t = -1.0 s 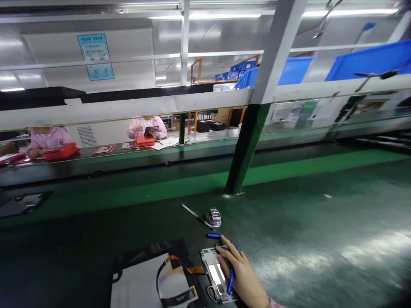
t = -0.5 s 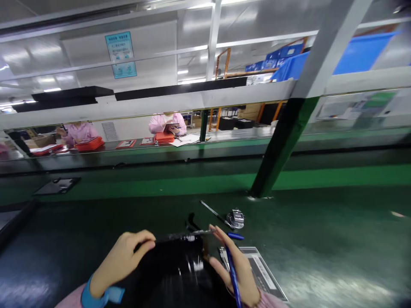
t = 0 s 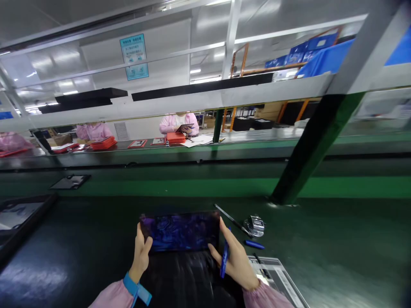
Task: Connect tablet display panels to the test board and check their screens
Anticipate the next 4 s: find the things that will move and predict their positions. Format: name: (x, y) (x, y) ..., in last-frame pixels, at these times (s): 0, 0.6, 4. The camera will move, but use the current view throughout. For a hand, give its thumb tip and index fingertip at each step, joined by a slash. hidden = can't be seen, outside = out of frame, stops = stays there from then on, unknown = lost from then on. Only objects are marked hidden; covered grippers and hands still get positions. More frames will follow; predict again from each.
tablet display panel: (182, 252) (192, 256) (200, 264)
blue pen: (224, 259) (265, 272) (271, 265)
left hand: (147, 233)/(142, 218) (144, 225)/(143, 217) (151, 250)/(149, 243)
right hand: (213, 240)/(220, 217) (224, 240)/(226, 220) (240, 224)/(242, 229)

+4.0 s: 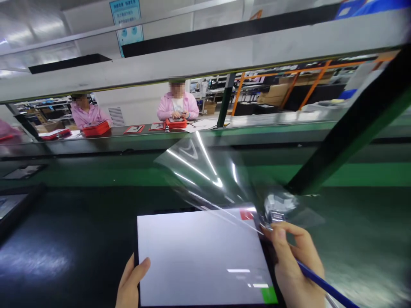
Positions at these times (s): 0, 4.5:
tablet display panel: (205, 258) (196, 288)
blue pen: (324, 285) outside
left hand: (151, 255)/(148, 244) (176, 289)/(175, 261)
right hand: (273, 225)/(269, 229) (260, 278)/(247, 281)

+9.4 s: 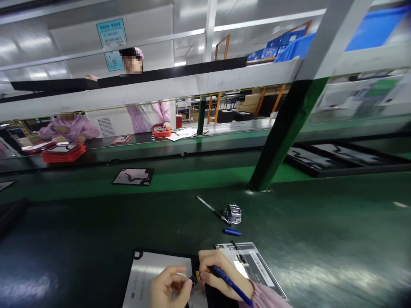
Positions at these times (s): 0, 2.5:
blue pen: (231, 285) (252, 277)
right hand: (197, 273)/(206, 289) (235, 255)/(232, 241)

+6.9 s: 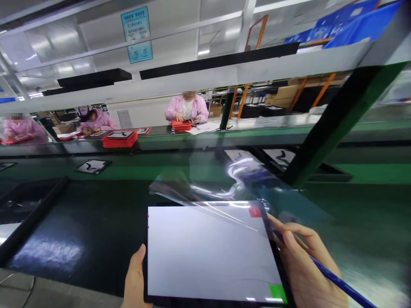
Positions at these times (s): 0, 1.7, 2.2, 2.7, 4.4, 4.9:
tablet display panel: (213, 253) hidden hidden (198, 265) hidden (133, 190)
blue pen: (331, 275) (269, 254) (272, 268) (277, 289) (281, 261) (248, 210)
right hand: (283, 231)/(278, 233) (257, 237)/(256, 230) unknown

